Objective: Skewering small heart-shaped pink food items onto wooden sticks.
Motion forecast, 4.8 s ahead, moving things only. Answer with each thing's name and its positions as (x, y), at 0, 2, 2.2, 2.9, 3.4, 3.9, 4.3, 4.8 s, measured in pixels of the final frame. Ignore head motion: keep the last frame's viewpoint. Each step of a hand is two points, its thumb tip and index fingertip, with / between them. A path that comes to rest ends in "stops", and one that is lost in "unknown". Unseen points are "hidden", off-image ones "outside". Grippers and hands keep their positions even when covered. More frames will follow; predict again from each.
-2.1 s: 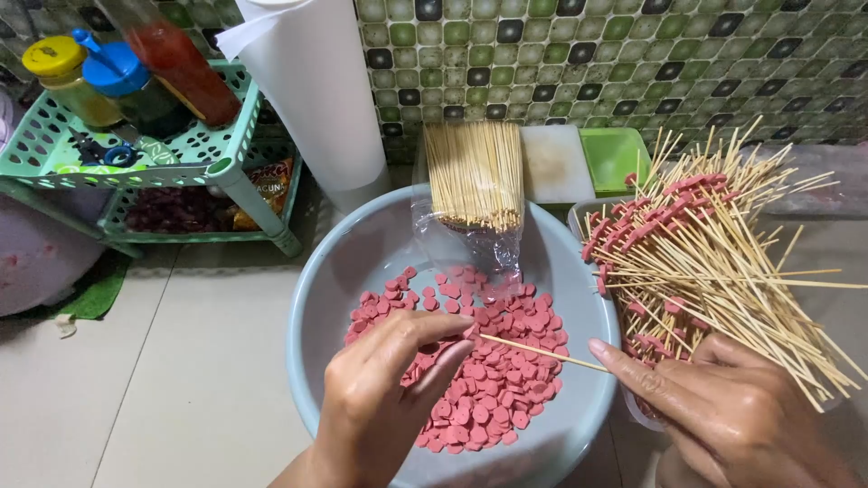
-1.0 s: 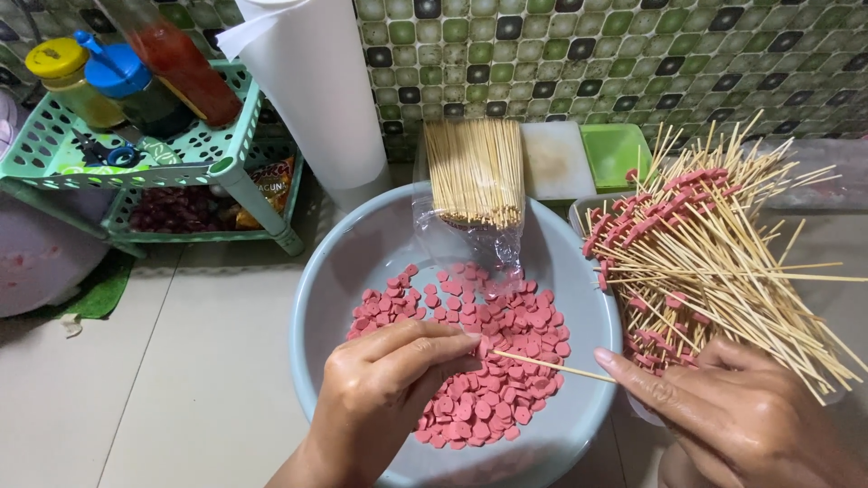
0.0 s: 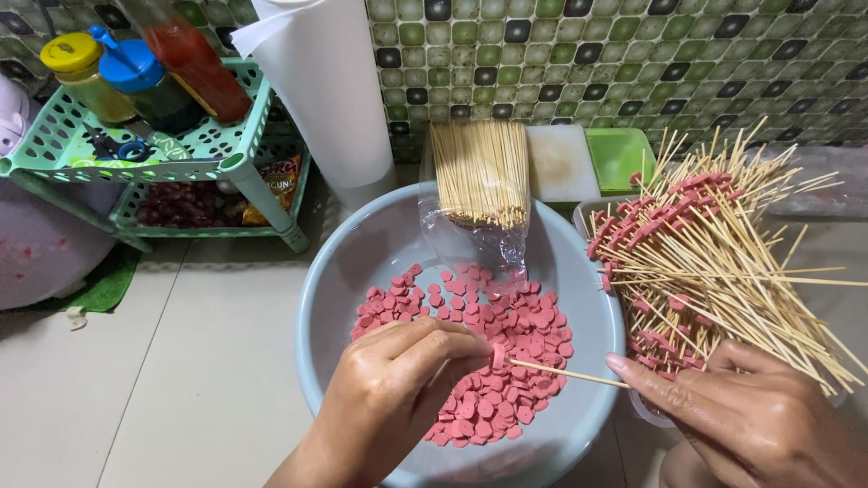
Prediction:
wooden skewer: hidden hidden hidden hidden hidden (485, 233) (503, 268) (641, 314)
left hand: (478, 355)/(481, 354) (461, 241)/(460, 244) (454, 230)/(454, 232) (457, 219)/(458, 231) (462, 225)/(469, 244) (501, 262)/(502, 286) (542, 327)/(536, 327) (628, 459)/(626, 464)

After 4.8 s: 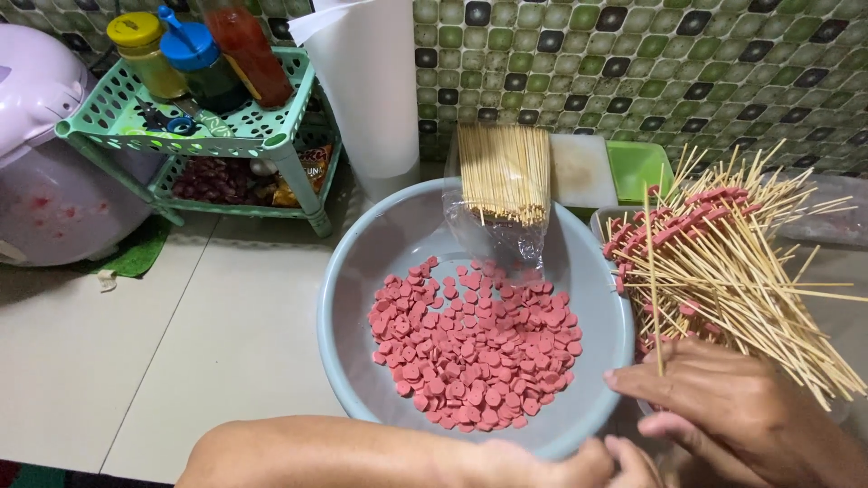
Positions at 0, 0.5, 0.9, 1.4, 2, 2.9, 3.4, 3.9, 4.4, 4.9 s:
wooden skewer: (655, 305) (642, 275) (803, 251) (681, 213) (682, 225) (558, 342) (551, 310) (555, 313) (557, 314) (558, 332)
pink heart-shaped food piece: hidden hidden hidden hidden hidden (479, 273) (481, 272) (481, 278) (484, 280) (486, 311)
left hand: (634, 441)/(632, 444) (620, 389)/(650, 373) (494, 350)/(505, 341) (467, 356)/(474, 341) (483, 319)/(481, 323) (475, 284)/(475, 265) (480, 285)/(490, 258) (481, 293)/(486, 265) (478, 295)/(488, 268) (501, 325)/(487, 295)
right hand: (658, 425)/(617, 378) (652, 395)/(600, 375) (720, 331)/(729, 288) (705, 306)/(699, 243) (719, 315)/(713, 263) (676, 378)/(627, 333) (659, 367)/(619, 317) (661, 365)/(621, 317) (665, 362)/(626, 318) (666, 382)/(624, 330)

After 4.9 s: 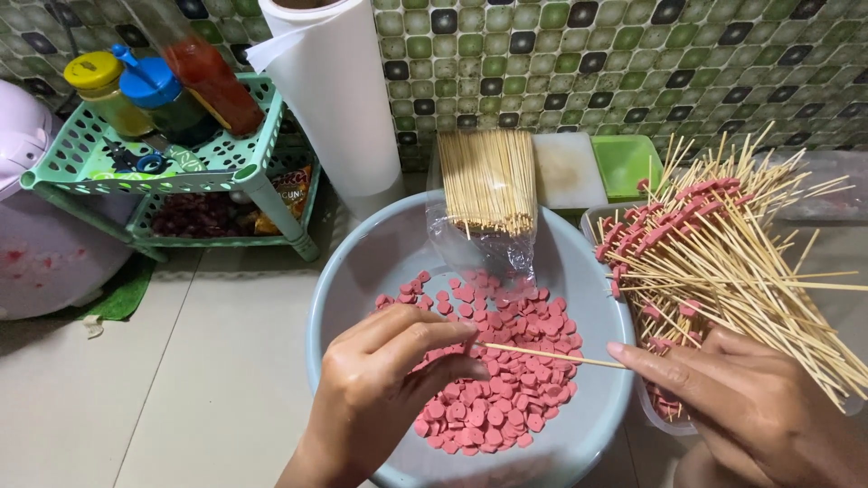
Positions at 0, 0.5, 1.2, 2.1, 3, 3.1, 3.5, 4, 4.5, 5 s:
wooden skewer: (553, 355) (556, 367) (559, 375) (736, 263) (736, 269) (738, 269) hidden hidden hidden hidden
wooden skewer: hidden hidden hidden hidden hidden hidden hidden (493, 238) (613, 355) (670, 285)
pink heart-shaped food piece: (473, 344) (476, 359) (484, 369) hidden hidden hidden hidden hidden hidden hidden
left hand: (487, 363)/(469, 334) (499, 380)/(477, 350) (507, 393)/(484, 360) (503, 392)/(484, 345) (478, 401)/(463, 339) (477, 390)/(461, 333) (453, 250)/(457, 259) (502, 255)/(499, 278) outside/(673, 483) (455, 385)/(440, 339)
right hand: (670, 403)/(621, 350) (684, 401)/(621, 359) (682, 413)/(615, 367) (794, 291)/(786, 285) (789, 294)/(818, 287) (795, 289)/(822, 275) (759, 301)/(772, 272) (734, 343)/(728, 298) (616, 419)/(579, 380) (736, 357)/(684, 301)

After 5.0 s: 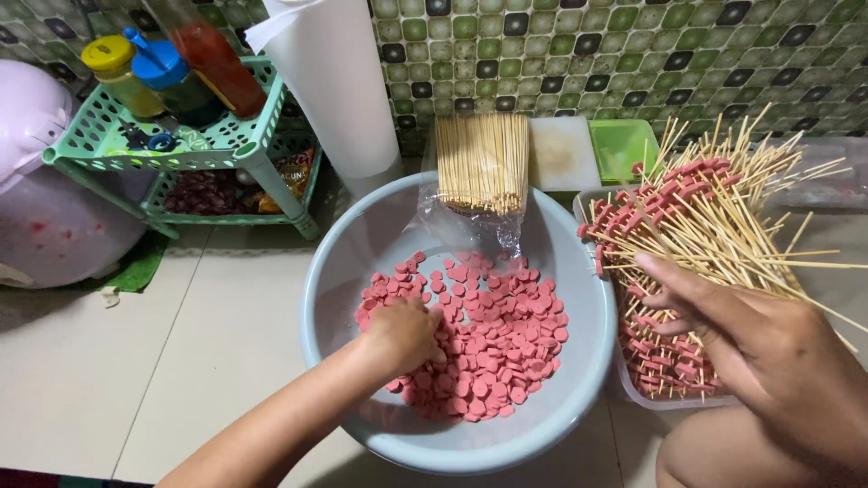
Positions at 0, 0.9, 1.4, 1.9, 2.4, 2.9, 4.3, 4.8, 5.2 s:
wooden skewer: (637, 253) (532, 291) (500, 310) (509, 307) (512, 327) (603, 299) hidden hidden hidden
pink heart-shaped food piece: hidden (451, 271) (427, 277) (444, 285) (451, 307) (536, 279) hidden hidden hidden
left hand: (445, 359)/(432, 316) (447, 281)/(455, 280) (421, 284)/(430, 285) (429, 295)/(442, 277) (437, 312)/(438, 295) (434, 312)/(434, 290) (466, 208)/(460, 223) (436, 208)/(447, 230) (583, 367)/(575, 355)
right hand: (700, 322)/(648, 266) (634, 378)/(585, 296) (634, 354)/(553, 312) (615, 359)/(556, 307) (644, 365)/(558, 326) (682, 329)/(659, 303) (733, 291)/(739, 250) (703, 315)/(707, 265) (669, 353)/(635, 282)

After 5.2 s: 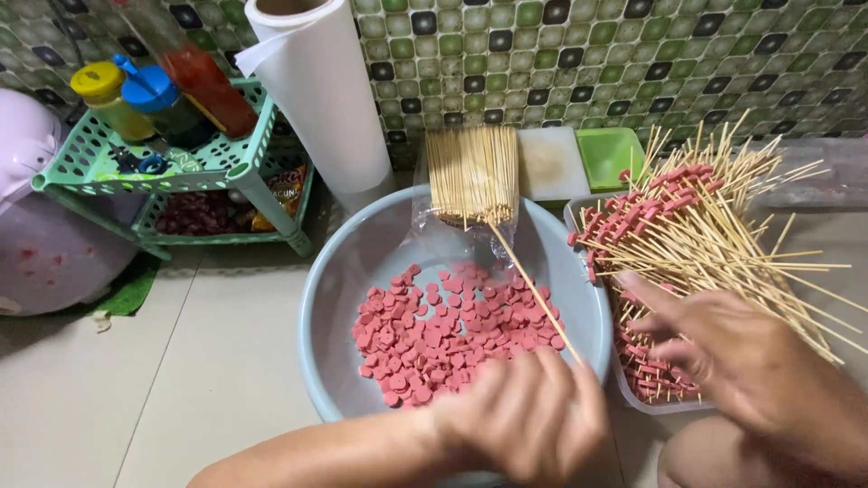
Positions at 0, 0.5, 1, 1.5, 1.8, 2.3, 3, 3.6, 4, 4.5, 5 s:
wooden skewer: (538, 296) (577, 267) (608, 245) (542, 295) (511, 324) (503, 323) (519, 321) (530, 313) (530, 314) (528, 314) (532, 321)
pink heart-shaped food piece: hidden hidden hidden (446, 296) (433, 296) (423, 295) (447, 297) (460, 287) (459, 286) (458, 289) (465, 297)
left hand: (581, 375)/(572, 363) (461, 371)/(461, 356) (435, 370)/(455, 365) (439, 303)/(448, 297) (436, 307)/(443, 295) (423, 306)/(431, 283) (427, 319)/(432, 288) (436, 317)/(437, 275) (440, 315)/(438, 270) (445, 324)/(441, 283) (449, 331)/(450, 292)
right hand: (663, 357)/(627, 289) (658, 365)/(611, 318) (690, 354)/(628, 289) (656, 370)/(598, 306) (613, 382)/(564, 330) (607, 375)/(560, 324) (619, 376)/(572, 324) (643, 367)/(590, 320) (645, 366)/(590, 321) (630, 374)/(585, 321) (644, 370)/(582, 328)

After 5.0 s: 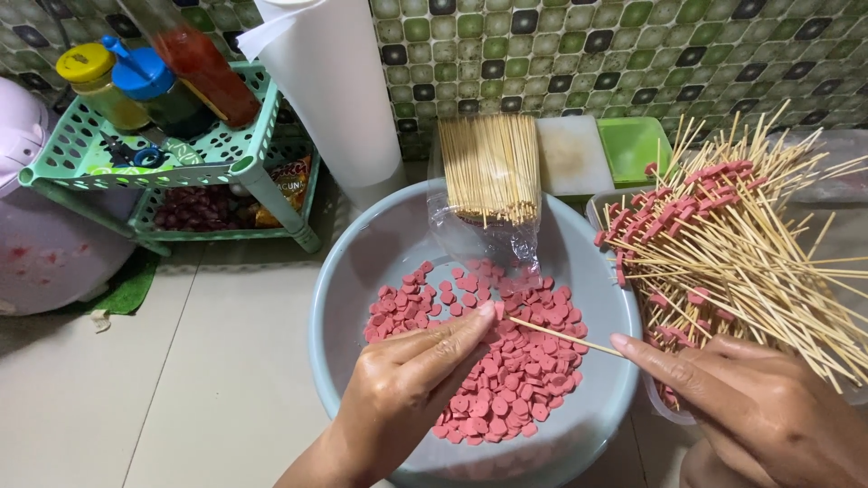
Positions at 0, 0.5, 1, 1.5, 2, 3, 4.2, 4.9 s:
wooden skewer: (567, 336) (790, 227) hidden hidden hidden hidden hidden hidden
wooden skewer: hidden hidden hidden hidden hidden (606, 329) (541, 293) (514, 313)
pink heart-shaped food piece: (499, 313) (736, 175) hidden hidden hidden hidden hidden hidden
pink heart-shaped food piece: hidden hidden hidden hidden (430, 283) (467, 313) (443, 283) (448, 289)
left hand: (485, 353)/(490, 314) (463, 338)/(470, 306) (459, 326)/(472, 299) (431, 309)/(444, 278) (436, 313)/(446, 292) (464, 325)/(467, 316) (446, 300)/(448, 271) (443, 310)/(445, 280)
right hand: (693, 393)/(625, 347) (833, 268)/(830, 268) (831, 263)/(847, 238) (593, 305)/(577, 272) (508, 255)/(490, 238) (778, 409)/(748, 358) (636, 367)/(589, 308) (622, 372)/(552, 316)

